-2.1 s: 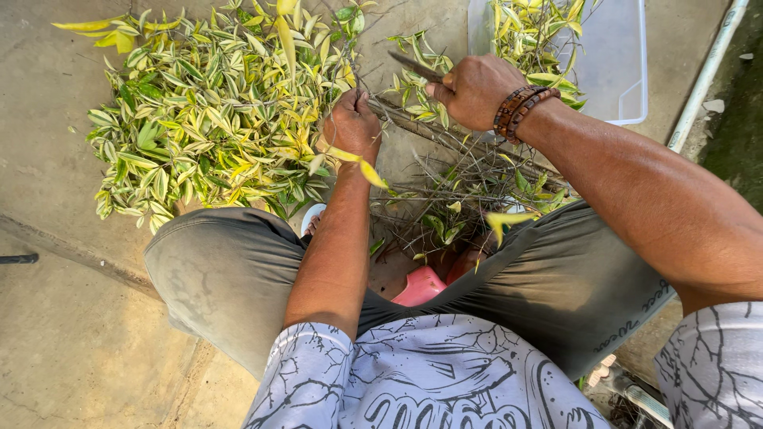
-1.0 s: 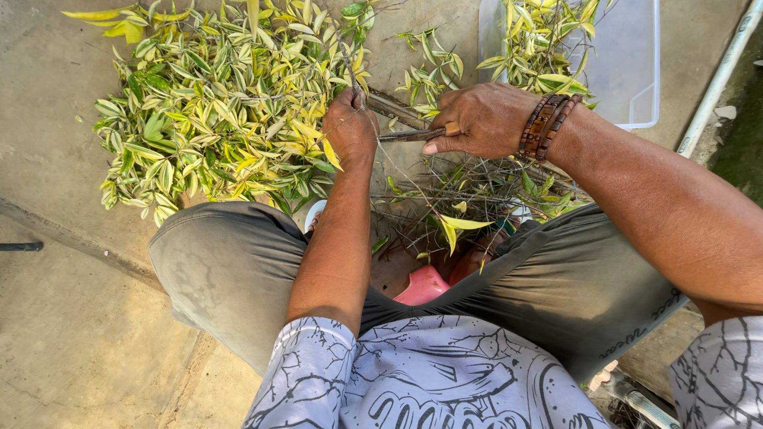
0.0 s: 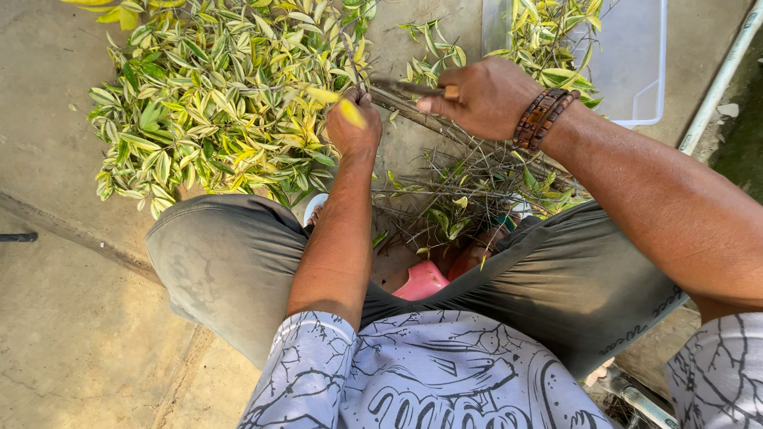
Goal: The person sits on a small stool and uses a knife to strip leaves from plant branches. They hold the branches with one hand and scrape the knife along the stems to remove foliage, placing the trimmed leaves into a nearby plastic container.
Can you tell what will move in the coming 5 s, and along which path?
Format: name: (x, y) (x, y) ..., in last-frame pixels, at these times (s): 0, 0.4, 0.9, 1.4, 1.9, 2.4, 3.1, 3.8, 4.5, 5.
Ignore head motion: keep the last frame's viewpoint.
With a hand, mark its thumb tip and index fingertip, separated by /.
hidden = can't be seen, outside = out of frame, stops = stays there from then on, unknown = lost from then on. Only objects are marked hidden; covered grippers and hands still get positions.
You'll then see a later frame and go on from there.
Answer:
knife with wooden handle: (420, 89) (437, 108) (432, 116) (426, 117) (414, 114) (398, 104) (386, 89) (374, 91) (396, 28) (408, 15)
thin branch with yellow leaves: (354, 64) (342, 61) (348, 62) (357, 66) (360, 65) (363, 65) (358, 72) (366, 73) (383, 60) (392, 61)
left hand: (368, 94)/(364, 92) (359, 87)/(357, 84) (359, 79)/(357, 75) (369, 79)/(365, 73) (370, 79)/(367, 75) (374, 86)/(370, 82) (376, 96)/(373, 100) (381, 99)/(377, 102) (390, 98)/(388, 93) (396, 99)/(392, 94)
right hand: (422, 108)/(449, 100) (444, 131)/(490, 122) (437, 134)/(467, 120) (430, 134)/(448, 117) (421, 132)/(453, 125) (400, 121)/(446, 125) (403, 113)/(426, 114) (387, 107)/(424, 119) (403, 52)/(450, 72) (410, 39)/(458, 59)

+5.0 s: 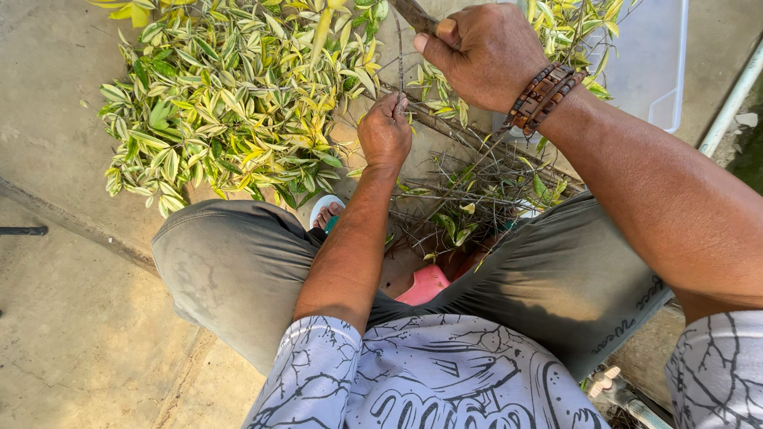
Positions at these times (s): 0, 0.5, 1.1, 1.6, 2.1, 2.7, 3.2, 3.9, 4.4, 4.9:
knife with wooden handle: (417, 17) (425, 9) (408, 35) outside outside outside outside hidden hidden hidden
thin branch with yellow leaves: (401, 62) (405, 63) (393, 65) (395, 44) (410, 28) (409, 19) (412, 19) (403, 11) (409, 15) (412, 10)
left hand: (403, 100)/(400, 95) (403, 102)/(401, 97) (403, 107)/(400, 104) (404, 106)/(402, 103) (407, 107)/(405, 100) (407, 107)/(406, 102) (404, 107)/(404, 102) (387, 106)/(391, 103) stops
right hand: (420, 41)/(467, 61) (425, 31)/(471, 56) (414, 58)/(453, 76) outside outside outside outside outside unknown

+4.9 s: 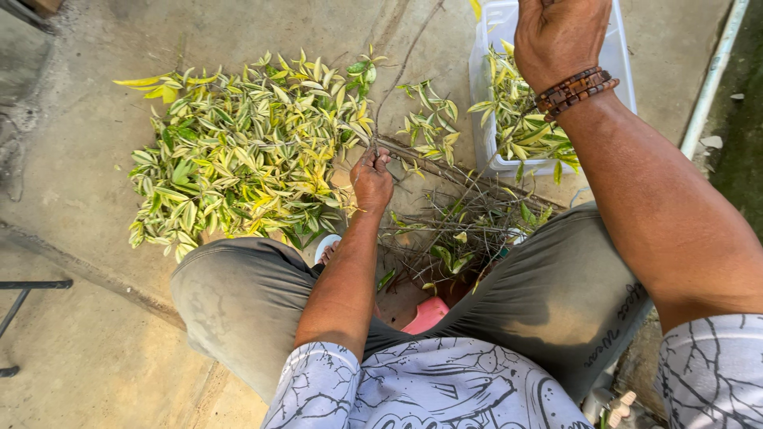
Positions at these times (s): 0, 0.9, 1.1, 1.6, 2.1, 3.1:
knife with wooden handle: hidden (449, 58) (424, 77) (418, 69) (383, 80) (335, 92)
thin branch with yellow leaves: (397, 76) (359, 51) (342, 81) (329, 50) (277, 42) (292, 99)
left hand: (381, 155)/(385, 152) (387, 166)/(384, 153) (395, 168)/(380, 149) (335, 127)/(341, 122) (237, 141)/(247, 145) (245, 174)/(251, 178)
right hand: outside/(536, 8) (452, 79)/(470, 78) (432, 96)/(445, 89) (426, 91)/(448, 94) (390, 102)/(409, 106) (348, 109)/(363, 113)

